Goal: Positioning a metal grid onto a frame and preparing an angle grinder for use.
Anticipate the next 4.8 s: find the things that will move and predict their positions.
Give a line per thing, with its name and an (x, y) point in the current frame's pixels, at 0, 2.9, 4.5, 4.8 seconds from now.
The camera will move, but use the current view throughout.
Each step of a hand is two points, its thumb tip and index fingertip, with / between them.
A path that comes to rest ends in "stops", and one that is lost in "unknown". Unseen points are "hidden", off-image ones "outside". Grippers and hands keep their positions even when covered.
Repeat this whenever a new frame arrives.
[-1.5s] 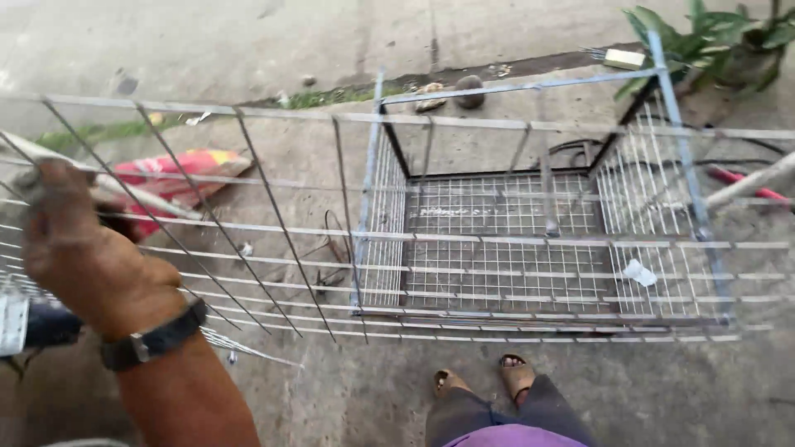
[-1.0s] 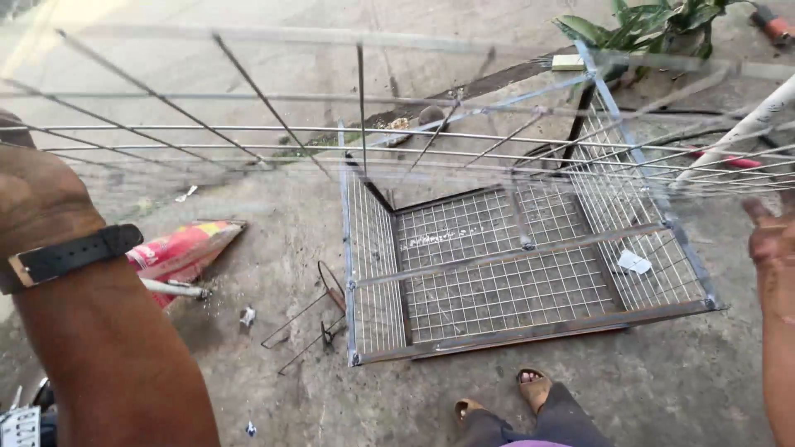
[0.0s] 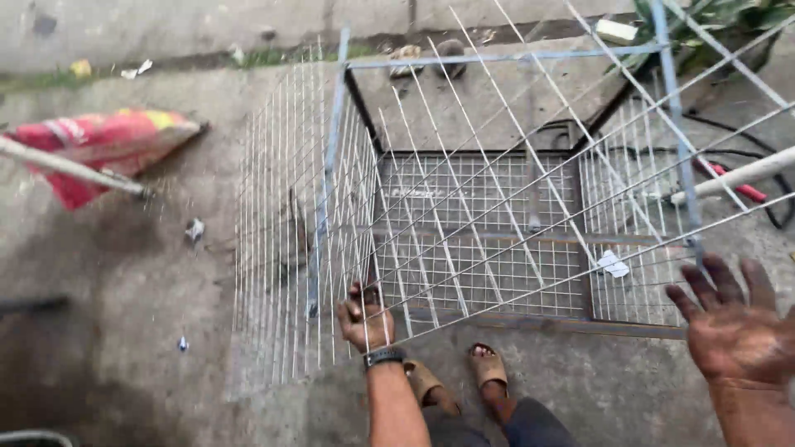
L-shaped wire mesh panel: (404, 236) (394, 267) (485, 241) (478, 243)
left hand: (340, 303)/(356, 317) (330, 259)/(343, 266) (457, 274)/(458, 281) (456, 277)/(454, 281)
right hand: (790, 299)/(740, 270) (720, 443)/(717, 406) unknown

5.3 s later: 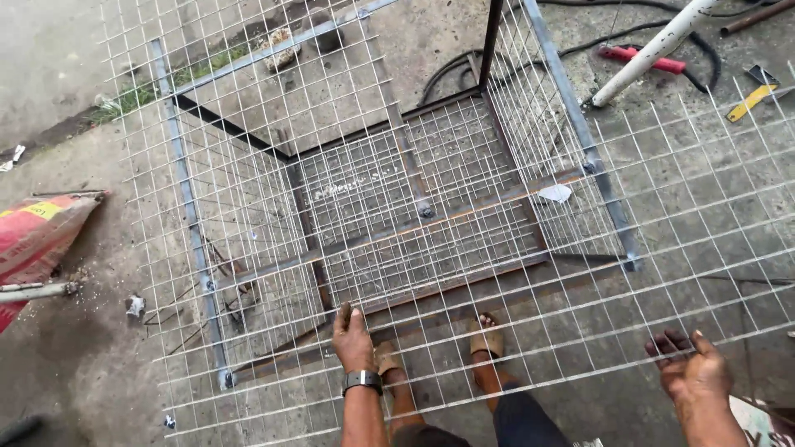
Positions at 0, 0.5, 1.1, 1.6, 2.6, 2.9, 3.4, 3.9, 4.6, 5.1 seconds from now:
L-shaped wire mesh panel: (391, 242) (376, 247) (383, 248) (389, 242) stops
left hand: (355, 311)/(348, 302) (358, 406)/(347, 388) (360, 411)/(354, 391) (357, 425)/(352, 405) outside outside outside outside outside outside
right hand: (692, 331)/(684, 330) (646, 361)/(644, 359) outside outside outside outside outside outside outside outside

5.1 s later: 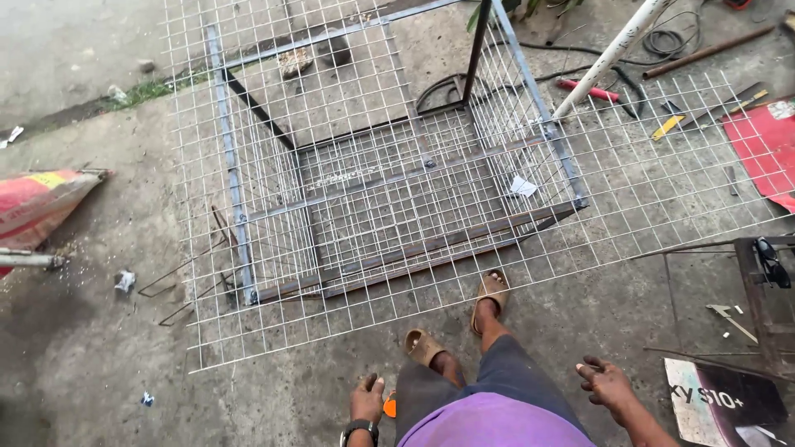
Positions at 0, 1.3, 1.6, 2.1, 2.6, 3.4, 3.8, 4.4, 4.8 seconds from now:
L-shaped wire mesh panel: (397, 186) (397, 186) (409, 194) (411, 195) (411, 195) (408, 198) stops
left hand: (381, 377)/(376, 375) (375, 290)/(359, 286) (375, 289)/(361, 292) (370, 294)/(363, 300) (370, 293)/(362, 295) (366, 296)/(360, 299) stops
right hand: (577, 363)/(582, 358) (599, 226)/(614, 213) (585, 222)/(602, 209) (581, 218)/(598, 207) (585, 220)/(600, 208) (579, 227)/(593, 218) (580, 220)/(597, 210) (578, 229)/(590, 218) (579, 221)/(598, 210)

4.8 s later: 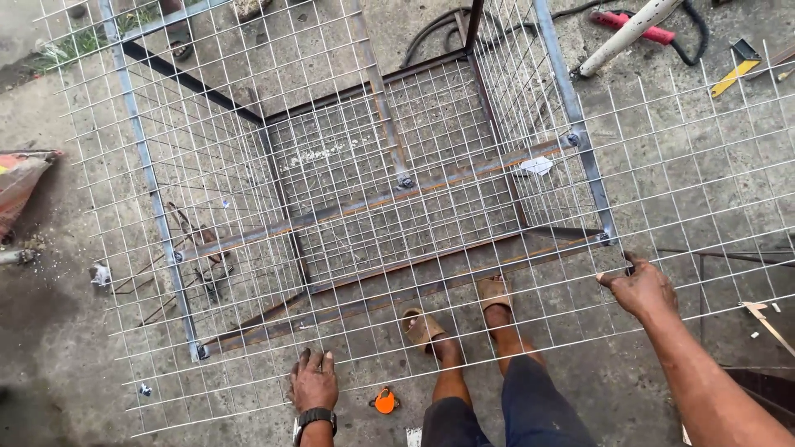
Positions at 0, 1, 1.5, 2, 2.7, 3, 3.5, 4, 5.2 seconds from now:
left hand: (329, 354)/(325, 352) (304, 282)/(285, 275) (322, 260)/(292, 253) (320, 260)/(292, 251) (315, 264)/(293, 254) (283, 289)/(263, 280) (184, 411)/(195, 409) (203, 432)/(201, 426) (238, 311)/(220, 309)
right hand: (599, 274)/(628, 253) (451, 240)/(467, 202) (451, 240)/(467, 205) stops

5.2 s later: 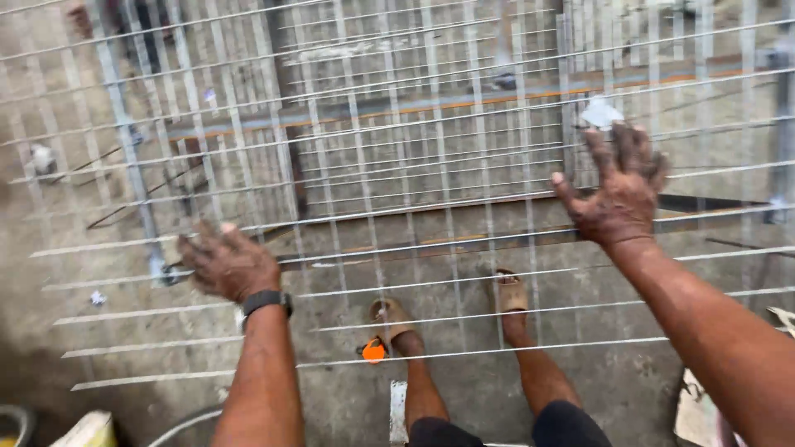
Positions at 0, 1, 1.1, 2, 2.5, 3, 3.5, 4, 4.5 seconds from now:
L-shaped wire mesh panel: (453, 130) (450, 132) (452, 133) (455, 143) (491, 137) (512, 135) (514, 134) (514, 123) (508, 117)
left hand: (222, 228)/(194, 222) (158, 295)/(153, 289) (160, 295)/(155, 289) (398, 221)/(356, 200) (476, 187)/(431, 166) (470, 190)/(432, 165) (457, 197)/(440, 165) (457, 191)/(436, 163) (457, 191)/(434, 161)
right hand: (553, 178)/(583, 133) (556, 175)/(585, 134) (556, 176)/(585, 133) (551, 179)/(590, 128) (609, 184)/(647, 155) (775, 225)/(777, 217) (784, 221)/(794, 210) outside (786, 217)/outside

